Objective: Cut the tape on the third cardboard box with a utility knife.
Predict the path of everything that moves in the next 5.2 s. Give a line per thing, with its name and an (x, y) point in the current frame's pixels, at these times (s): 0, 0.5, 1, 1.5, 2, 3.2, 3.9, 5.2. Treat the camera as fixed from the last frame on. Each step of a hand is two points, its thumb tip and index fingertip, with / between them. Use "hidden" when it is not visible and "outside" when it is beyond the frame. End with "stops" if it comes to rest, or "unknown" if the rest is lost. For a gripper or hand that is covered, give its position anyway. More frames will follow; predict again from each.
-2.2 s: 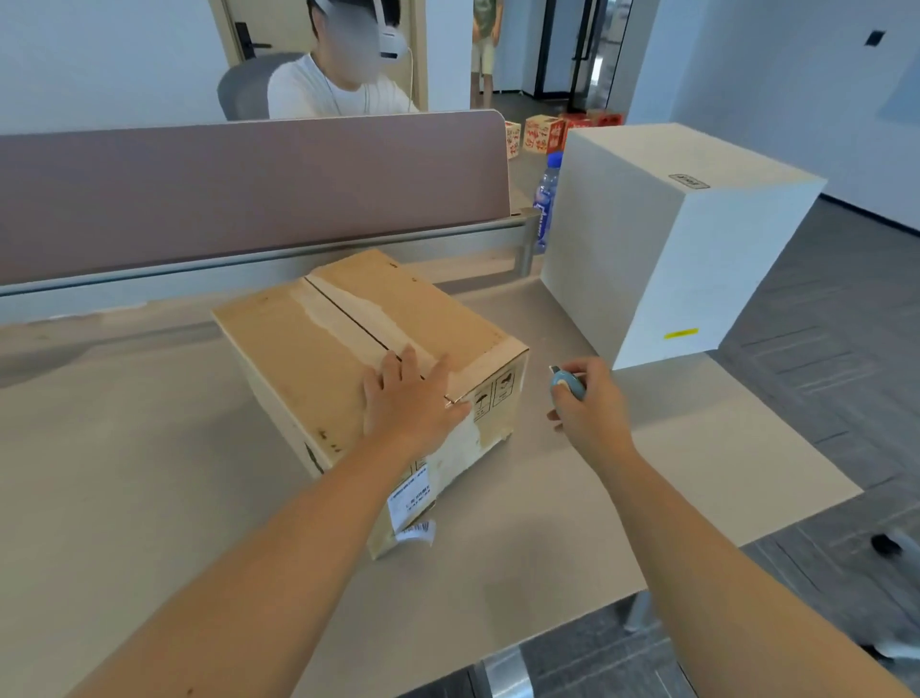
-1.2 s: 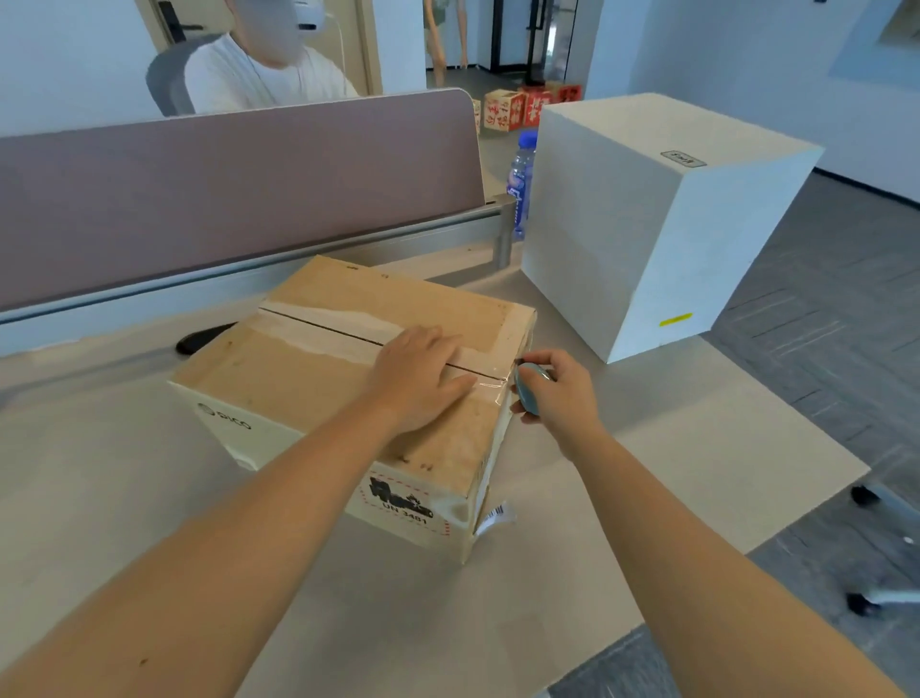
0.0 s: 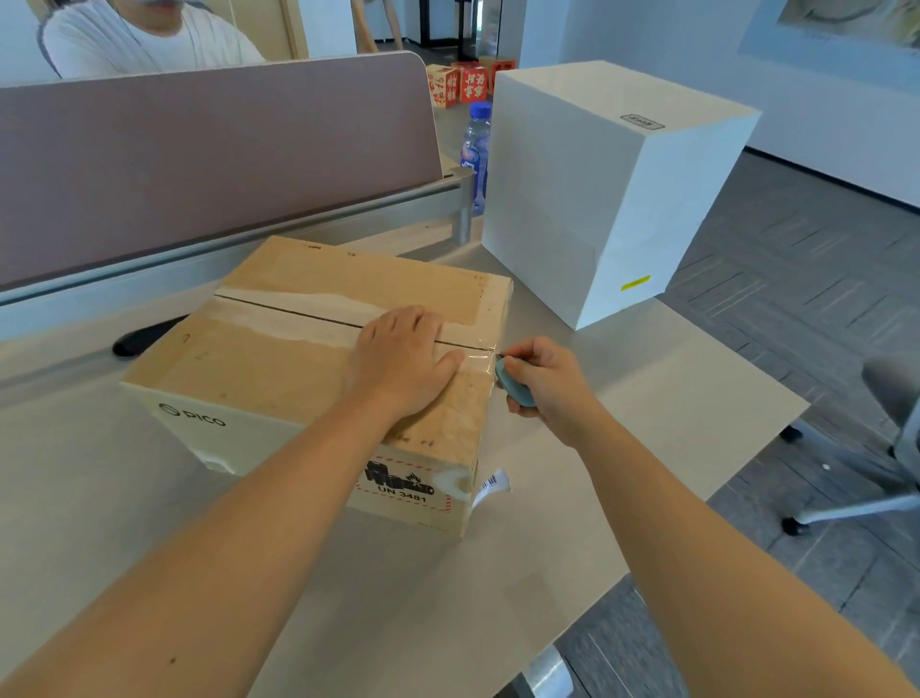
brown PICO cardboard box: (331, 371) (330, 366) (335, 379) (388, 407) (395, 404) (386, 397) (381, 406) (383, 404)
small blue utility knife: (513, 381) (506, 399) (550, 365) (519, 310) (300, 326) (244, 347) (335, 348) (496, 338)
left hand: (459, 342)/(440, 314) (459, 340)/(438, 317) (462, 342)/(440, 313) (449, 320)/(409, 293) (242, 370)/(207, 326) (236, 380)/(235, 327) (235, 383)/(229, 331) (459, 377)/(427, 312)
right hand: (505, 362)/(505, 362) (499, 376)/(498, 376) (551, 342)/(548, 340) (507, 297)/(517, 276) (281, 327)/(270, 312) (246, 341)/(222, 330) (345, 347)/(318, 332) (513, 333)/(482, 318)

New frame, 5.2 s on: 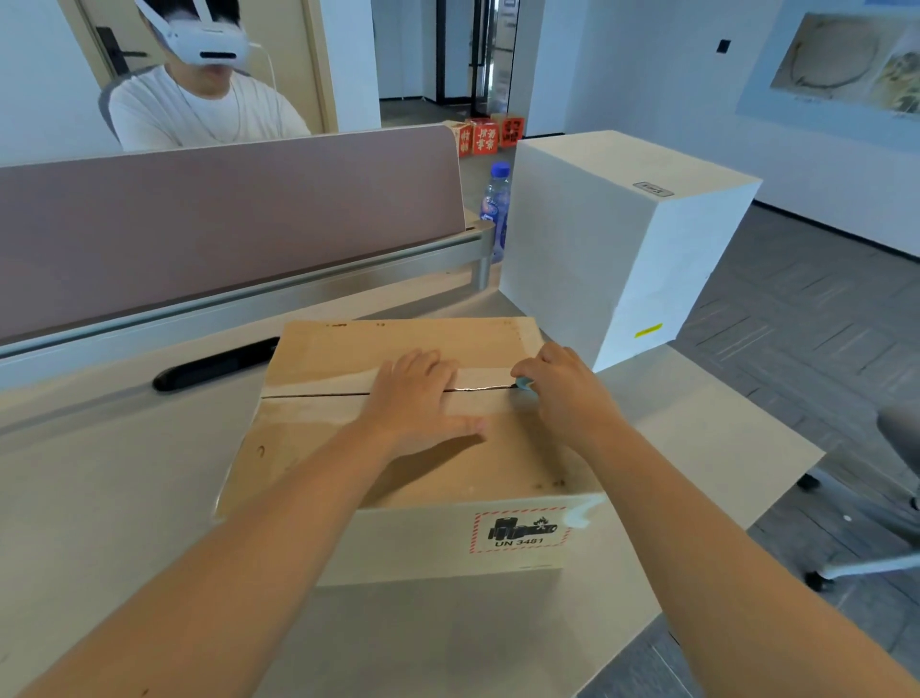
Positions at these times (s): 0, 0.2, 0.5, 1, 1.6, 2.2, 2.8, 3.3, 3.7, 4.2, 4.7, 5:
brown PICO cardboard box: (417, 443) (411, 442) (409, 441) (415, 438) (421, 447) (377, 440) (358, 448) (346, 445) (350, 425) (398, 425) (365, 414) (397, 417)
small blue utility knife: (523, 383) (542, 381) (559, 381) (575, 381) (508, 419) (443, 374) (414, 348) (400, 388) (410, 347) (477, 366) (454, 321) (507, 295)
left hand: (489, 420)/(458, 357) (506, 423)/(475, 361) (513, 431)/(477, 368) (520, 430)/(475, 363) (405, 439)/(389, 375) (365, 428)/(323, 384) (377, 400)/(325, 382) (342, 452)/(284, 401) (365, 413)/(292, 397) (422, 397)/(384, 360) (418, 395)/(368, 369) (502, 376)/(461, 346)
right hand: (540, 379)/(510, 364) (564, 384)/(530, 362) (585, 382)/(548, 365) (591, 383)/(567, 371) (505, 419)/(507, 402) (443, 378)/(437, 359) (412, 349)/(405, 331) (392, 383)/(392, 370) (397, 341)/(390, 332) (476, 366)/(468, 347) (454, 318)/(445, 305) (503, 294)/(501, 280)

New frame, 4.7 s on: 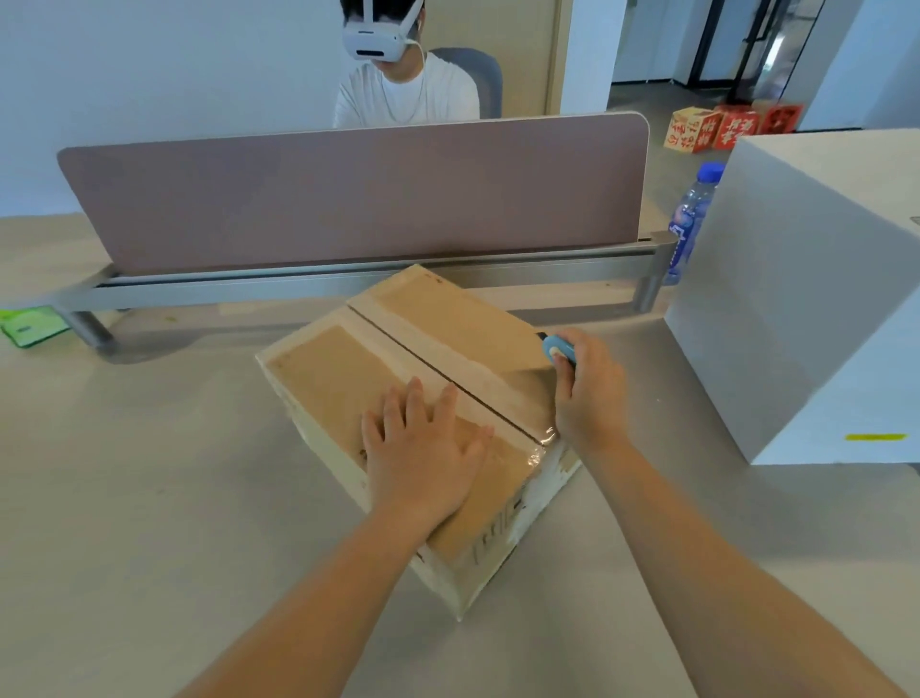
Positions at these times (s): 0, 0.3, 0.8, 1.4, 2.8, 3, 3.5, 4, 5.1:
brown PICO cardboard box: (428, 417) (437, 434) (426, 429) stops
small blue utility knife: (559, 348) (637, 334) (619, 433) (622, 416) (626, 442) (627, 447) (622, 462) (623, 478) (810, 582)
left hand: (484, 418)/(449, 373) (575, 436)/(551, 381) (582, 417)/(562, 364) (579, 416)/(560, 367) (576, 414)/(559, 372) (576, 414)/(558, 373) (577, 413)/(561, 374) (576, 414)/(558, 375) (729, 532)/(707, 475)
right hand: (557, 344)/(556, 327) (631, 332)/(636, 314) (622, 411)/(626, 406) (620, 400)/(618, 391) (617, 418)/(617, 414) (615, 423)/(621, 422) (614, 435)/(611, 430) (609, 448)/(611, 446) (805, 563)/(797, 522)

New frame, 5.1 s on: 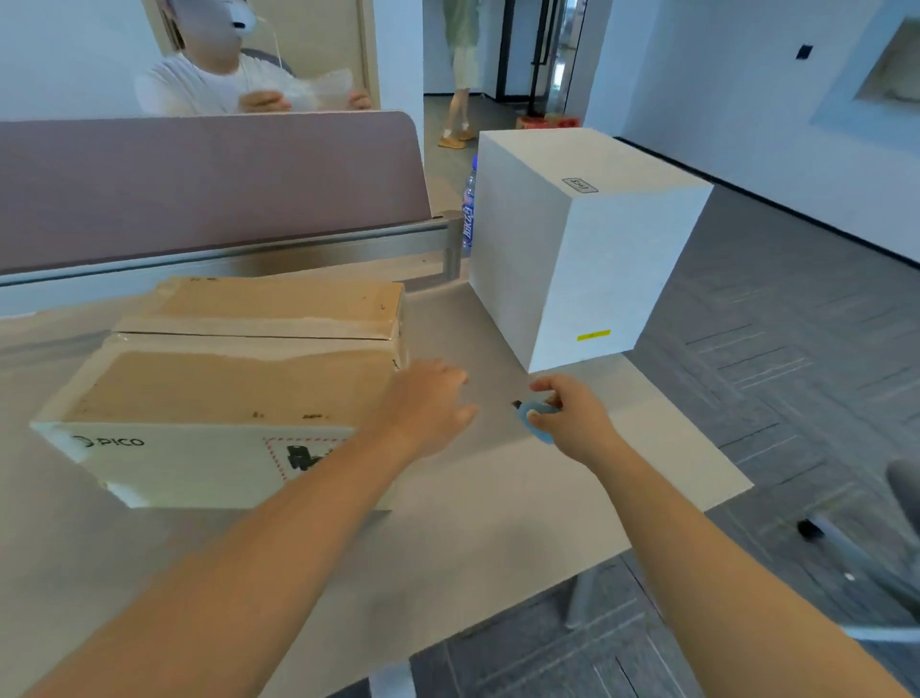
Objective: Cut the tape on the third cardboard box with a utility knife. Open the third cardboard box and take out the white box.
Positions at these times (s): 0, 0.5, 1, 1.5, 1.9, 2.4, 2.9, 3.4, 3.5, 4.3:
brown PICO cardboard box: (237, 389) (237, 389) (237, 389) (237, 389) (256, 399) (238, 416) (237, 409) (212, 403) (202, 399) (193, 402)
small blue utility knife: (536, 419) (570, 529) (573, 534) (573, 534) (573, 534) hidden hidden hidden hidden hidden
left hand: (476, 394)/(466, 365) (526, 542)/(500, 513) (521, 530)/(492, 495) (451, 391)/(423, 360) (386, 392)/(358, 362) (259, 481)/(265, 416) (262, 424)/(227, 415) (188, 426)/(156, 385) (151, 432)/(116, 374) (72, 462)/outside
right hand: (529, 406)/(528, 384) (563, 516)/(564, 505) (558, 496)/(558, 475) (487, 392)/(485, 372) (430, 381)/(432, 363) (331, 412)/(326, 378) (287, 411)/(280, 359) (248, 374)/(259, 367) (238, 359)/(231, 341) (270, 340)/(290, 270)

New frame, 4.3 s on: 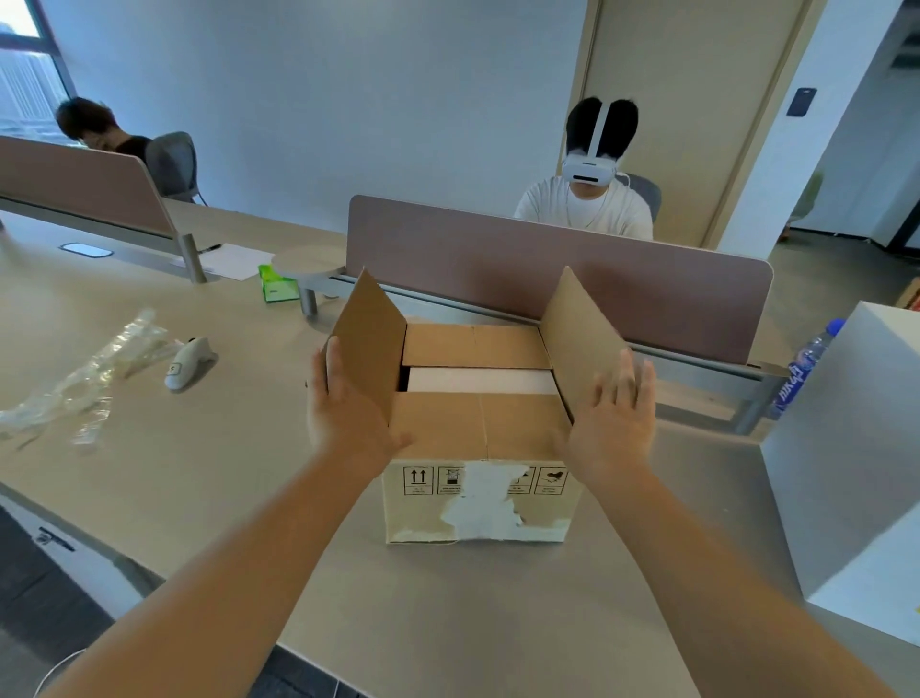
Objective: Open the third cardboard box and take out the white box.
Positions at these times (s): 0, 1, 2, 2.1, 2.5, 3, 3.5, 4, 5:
brown PICO cardboard box: (477, 425) (480, 422) (460, 409) (452, 409) (454, 439) (463, 446) (463, 446) (471, 440) (500, 419)
left hand: (414, 427)/(342, 389) (428, 415)/(405, 393) (450, 345)/(455, 322) (437, 339)/(429, 349) (400, 449)/(383, 483) (421, 448)/(415, 450) (460, 382)/(456, 369) (462, 354)/(475, 349) (480, 319)/(473, 289)
right hand: (557, 413)/(598, 367) (504, 433)/(532, 442) (510, 356)/(525, 349) (507, 360)/(517, 371) (469, 479)/(476, 522) (485, 470)/(489, 487) (512, 382)/(527, 378) (511, 373)/(526, 365) (555, 340)/(586, 316)

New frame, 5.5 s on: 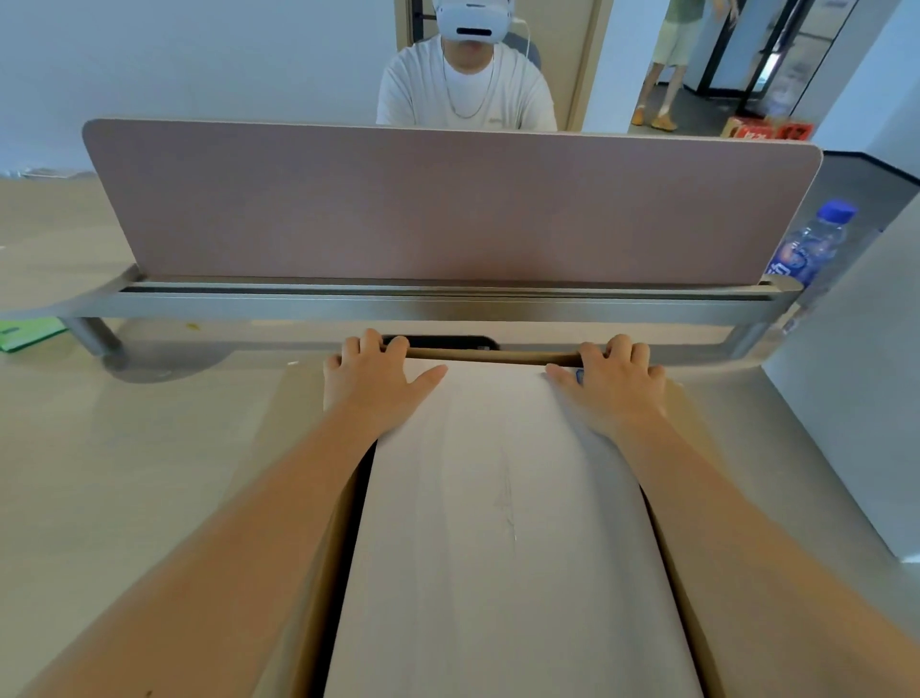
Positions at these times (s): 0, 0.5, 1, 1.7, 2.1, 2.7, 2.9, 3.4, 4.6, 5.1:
brown PICO cardboard box: (500, 540) (489, 575) stops
white box with blue-edged label: (506, 511) (506, 511) (498, 518) (498, 517) (496, 520) (505, 514) (510, 509) (504, 513) outside outside
left hand: (437, 360)/(404, 339) (473, 445)/(437, 374) (451, 505)/(364, 461) (449, 485)/(374, 449) (462, 499)/(397, 514) (419, 500)/(399, 486) (396, 495)/(397, 462) (376, 550)/(388, 411) outside outside
right hand: (551, 360)/(580, 350) (536, 445)/(563, 385) (556, 510)/(615, 476) (574, 526)/(600, 491) (532, 536)/(593, 528) (602, 527)/(593, 511) (629, 528)/(607, 493) (654, 561)/(633, 453) outside unknown

